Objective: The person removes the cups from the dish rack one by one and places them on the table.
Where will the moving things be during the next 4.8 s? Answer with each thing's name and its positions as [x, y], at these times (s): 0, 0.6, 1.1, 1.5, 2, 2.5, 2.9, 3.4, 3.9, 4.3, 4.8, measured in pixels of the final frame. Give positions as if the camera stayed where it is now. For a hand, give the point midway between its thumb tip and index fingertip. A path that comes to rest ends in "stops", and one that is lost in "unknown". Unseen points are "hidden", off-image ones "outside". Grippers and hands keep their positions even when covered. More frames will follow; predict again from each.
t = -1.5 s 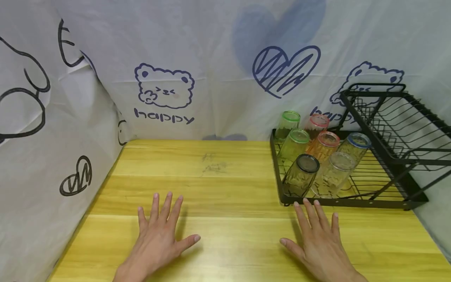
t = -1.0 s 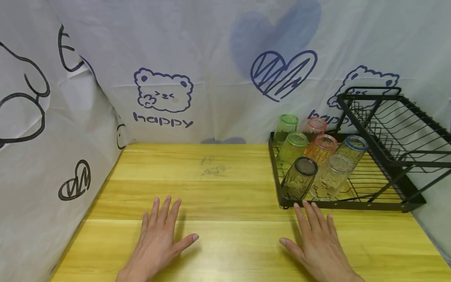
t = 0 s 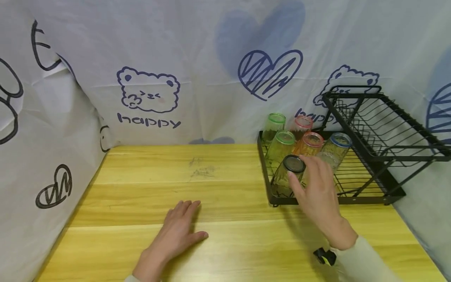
smoky gray cup: [287, 175] [287, 175] [282, 178] [282, 178] [282, 178] [281, 177] [285, 174] [280, 165] [264, 164] [245, 177] [230, 192]
right hand: [290, 164] [278, 155] [274, 158] [276, 161] [276, 161] [276, 161] [281, 156] [282, 152] [270, 156] [254, 166] [244, 179]

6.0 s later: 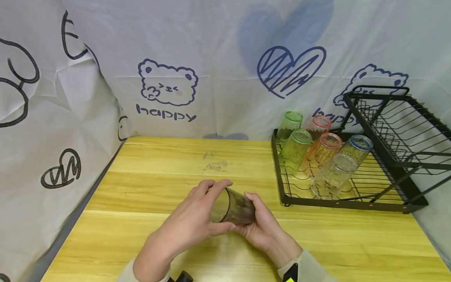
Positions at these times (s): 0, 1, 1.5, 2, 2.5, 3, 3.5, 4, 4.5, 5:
smoky gray cup: [231, 208] [226, 211] [188, 197] [149, 183] [145, 174] [149, 174] stops
left hand: [231, 200] [227, 207] [191, 189] [159, 169] [154, 160] [157, 160] [156, 158] stops
right hand: [239, 193] [231, 196] [230, 204] [240, 213] [242, 218] [244, 220] unknown

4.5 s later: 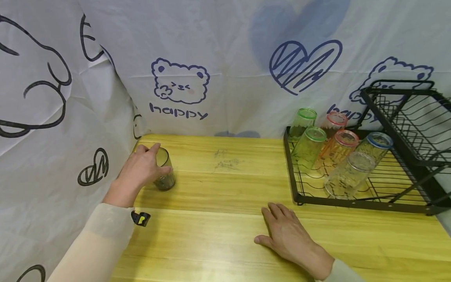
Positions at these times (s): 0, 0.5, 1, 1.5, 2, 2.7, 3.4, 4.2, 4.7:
left hand: [167, 154] [168, 154] [166, 148] [191, 165] [225, 203] [241, 224] [241, 226] [240, 225] [233, 206]

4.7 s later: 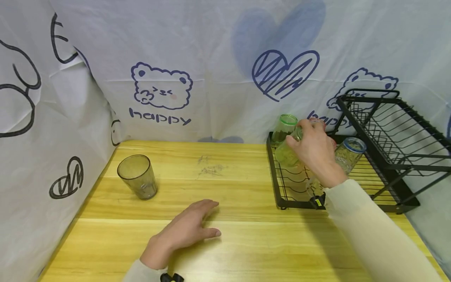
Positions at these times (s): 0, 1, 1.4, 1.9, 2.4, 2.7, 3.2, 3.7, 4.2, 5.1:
green translucent cup: [290, 148] [250, 178] [236, 193] [228, 201] [225, 202] [224, 203] [216, 201] [197, 190] [180, 181] hidden
left hand: [218, 212] [206, 187] [211, 188] [215, 192] [217, 195] [217, 196] [211, 193] [196, 180] [182, 170] unknown
right hand: [289, 131] [257, 162] [246, 175] [240, 184] [239, 188] [237, 189] [232, 192] [231, 212] [235, 230] [236, 232]

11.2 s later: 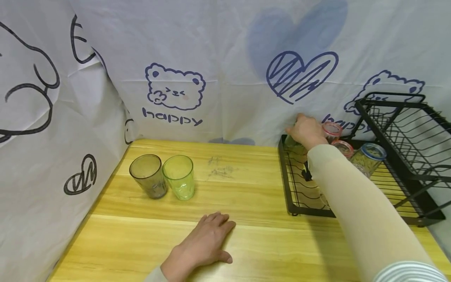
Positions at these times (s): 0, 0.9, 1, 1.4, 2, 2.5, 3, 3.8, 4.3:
green translucent cup: [294, 139] [294, 141] [294, 142] [274, 163] [259, 189] [247, 205] [244, 207] [242, 208] [235, 195]
right hand: [288, 126] [294, 124] [293, 126] [279, 148] [265, 173] [259, 187] [258, 190] [252, 194] [251, 203]

